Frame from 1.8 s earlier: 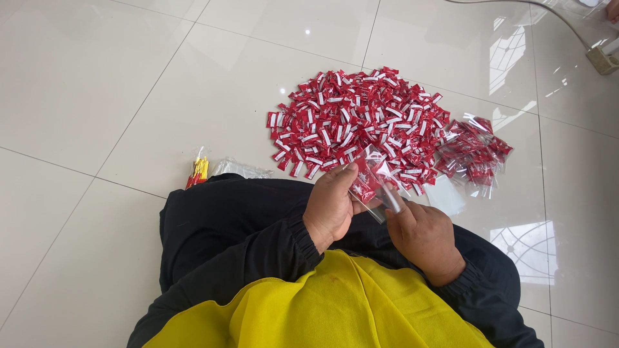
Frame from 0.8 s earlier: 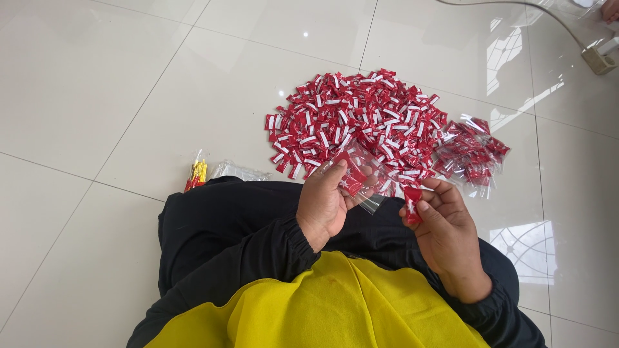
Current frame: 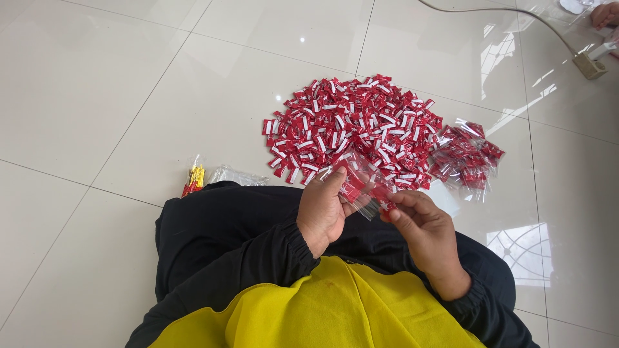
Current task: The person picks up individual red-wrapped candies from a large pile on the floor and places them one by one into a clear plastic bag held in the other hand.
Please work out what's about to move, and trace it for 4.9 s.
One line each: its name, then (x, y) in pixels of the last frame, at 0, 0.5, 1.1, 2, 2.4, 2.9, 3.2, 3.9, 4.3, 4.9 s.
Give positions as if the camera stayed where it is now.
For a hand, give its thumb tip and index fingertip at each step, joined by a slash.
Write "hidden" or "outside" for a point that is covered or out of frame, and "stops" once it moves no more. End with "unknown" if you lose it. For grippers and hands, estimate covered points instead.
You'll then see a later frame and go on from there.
clear plastic bag with red candies: (361, 185) (366, 186) (364, 186) (367, 193) (368, 195) (369, 194) (365, 187) (452, 177) (455, 164) (455, 164)
red-wrapped candy: (383, 197) (390, 195) (379, 188) (372, 180) (370, 177) (372, 176) (368, 170) hidden hidden hidden
left hand: (344, 170)/(346, 165) (348, 172)/(349, 166) (344, 168)/(349, 167) (358, 176)/(362, 176) (350, 172)/(360, 178) (354, 174)/(363, 180) (359, 180)/(361, 172) (343, 193)/(344, 187) (344, 194)/(347, 192) (344, 195)/(349, 193)
right hand: (389, 210)/(390, 198) (397, 212)/(401, 199) (402, 216)/(396, 206) (397, 218)/(390, 203) (396, 224)/(381, 204) (389, 228)/(367, 212) (399, 237)/(388, 219) (456, 187)/(460, 180) (439, 205)/(444, 206) (436, 214)/(438, 215)

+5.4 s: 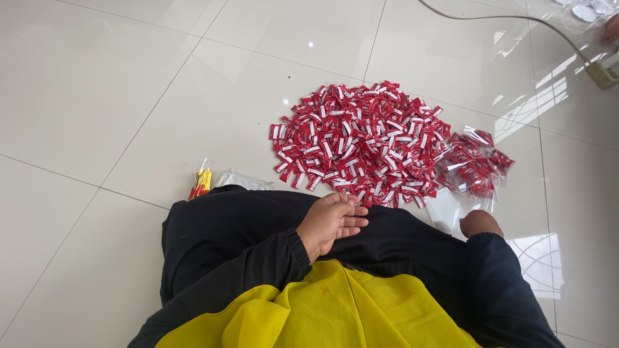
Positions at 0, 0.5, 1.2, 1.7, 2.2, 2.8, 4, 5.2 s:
small clear plastic bag: (460, 209) (354, 194) (347, 215) (313, 208) (311, 206) (307, 185) (339, 194) (342, 196)
red-wrapped candy: hidden hidden hidden hidden hidden (395, 186) (374, 224) (370, 223)
left hand: (351, 203)/(357, 200) (364, 201)/(366, 198) (362, 206)/(357, 201) (317, 195)/(314, 195) (316, 196)/(314, 197) (307, 169)/(308, 169) (336, 175)/(339, 181) (339, 176)/(343, 187)
right hand: (461, 219)/(468, 229) (364, 216)/(368, 213) (358, 228)/(357, 224) (386, 209)/(385, 202) (377, 202)/(368, 196) (394, 190)/(398, 180) (386, 232)/(376, 236) (382, 230)/(371, 233)

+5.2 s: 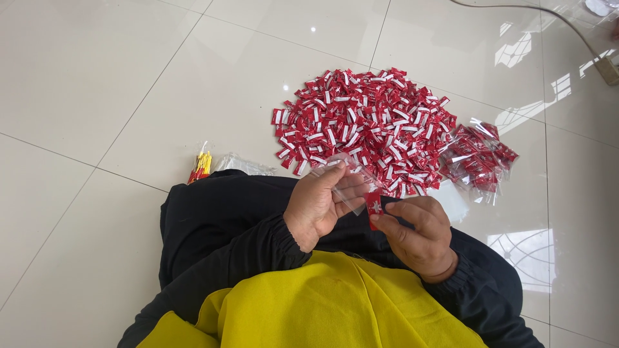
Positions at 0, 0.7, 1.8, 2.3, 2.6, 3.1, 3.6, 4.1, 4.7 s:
small clear plastic bag: (345, 181) (354, 184) (358, 197) (352, 198) (303, 161) (333, 191) (329, 188) (330, 170) (334, 172)
red-wrapped candy: (374, 208) (367, 187) (362, 176) (355, 176) (305, 150) (334, 178) (329, 172) (333, 154) (342, 158)
red-wrapped candy: hidden hidden hidden hidden hidden hidden (394, 178) (405, 177) (383, 188)
left hand: (344, 160)/(347, 172) (353, 170)/(357, 175) (361, 183)/(363, 185) (354, 182)/(352, 183) (300, 152)/(304, 157) (328, 178)/(327, 185) (325, 175)/(326, 181) (327, 157)/(328, 163) (329, 156)/(332, 161)
right hand: (385, 215)/(375, 219) (384, 207)/(360, 202) (379, 199)/(363, 188) (372, 202)/(358, 190) (375, 210)/(358, 202) (345, 193)/(340, 193) (388, 181)/(388, 177) (406, 189)/(417, 168) (392, 202)/(394, 182)

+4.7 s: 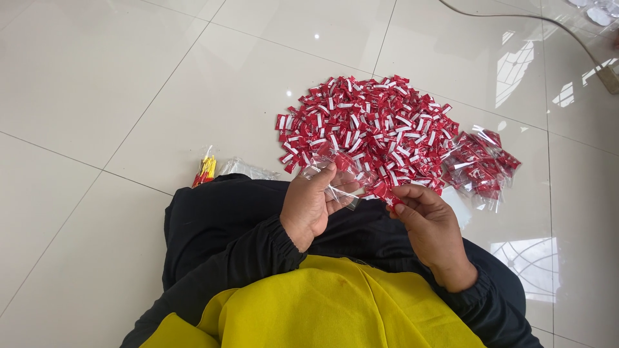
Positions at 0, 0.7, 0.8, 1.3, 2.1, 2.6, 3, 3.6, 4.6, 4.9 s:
small clear plastic bag: (338, 178) (342, 180) (342, 179) (354, 184) (343, 177) (343, 178) (350, 183) (350, 185) (361, 195) (363, 198)
red-wrapped candy: (345, 164) (347, 165) (348, 165) (356, 170) (345, 165) (345, 165) (352, 170) (350, 171) (349, 182) (354, 181)
red-wrapped candy: (386, 195) (389, 195) (388, 199) (381, 195) (410, 208) (395, 200) (376, 201) (361, 192) (366, 185) (368, 187)
left hand: (333, 163)/(336, 168) (336, 166)/(339, 171) (338, 167)/(341, 172) (354, 175)/(352, 173) (337, 167)/(341, 174) (337, 167)/(341, 173) (347, 174)/(347, 176) (347, 172)/(348, 174) (353, 185)/(357, 184) (356, 185)/(361, 189)
right hand: (394, 209)/(397, 189) (394, 209)/(403, 190) (391, 210)/(400, 194) (384, 208)/(397, 192) (415, 197)/(426, 183) (393, 215)/(398, 186) (383, 210)/(382, 197) (391, 218)/(373, 204) (381, 228)/(359, 197) (380, 228)/(358, 196)

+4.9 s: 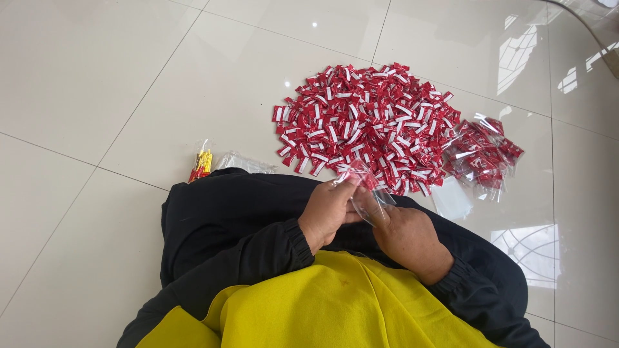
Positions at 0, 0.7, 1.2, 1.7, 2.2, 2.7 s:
small clear plastic bag: (363, 190) (357, 187) (358, 189) (349, 189) stops
red-wrapped candy: (353, 174) (346, 171) (349, 173) (340, 175) stops
red-wrapped candy: (368, 180) (361, 182) (361, 183) (352, 181) stops
left hand: (355, 178)/(360, 182) (347, 176)/(352, 174) (347, 177)/(351, 176) (337, 173)/(340, 178) stops
right hand: (380, 221)/(357, 189) (370, 226)/(353, 198) (380, 222)/(357, 197) (398, 210)/(388, 205) (423, 197)/(415, 186) (434, 178)/(434, 173)

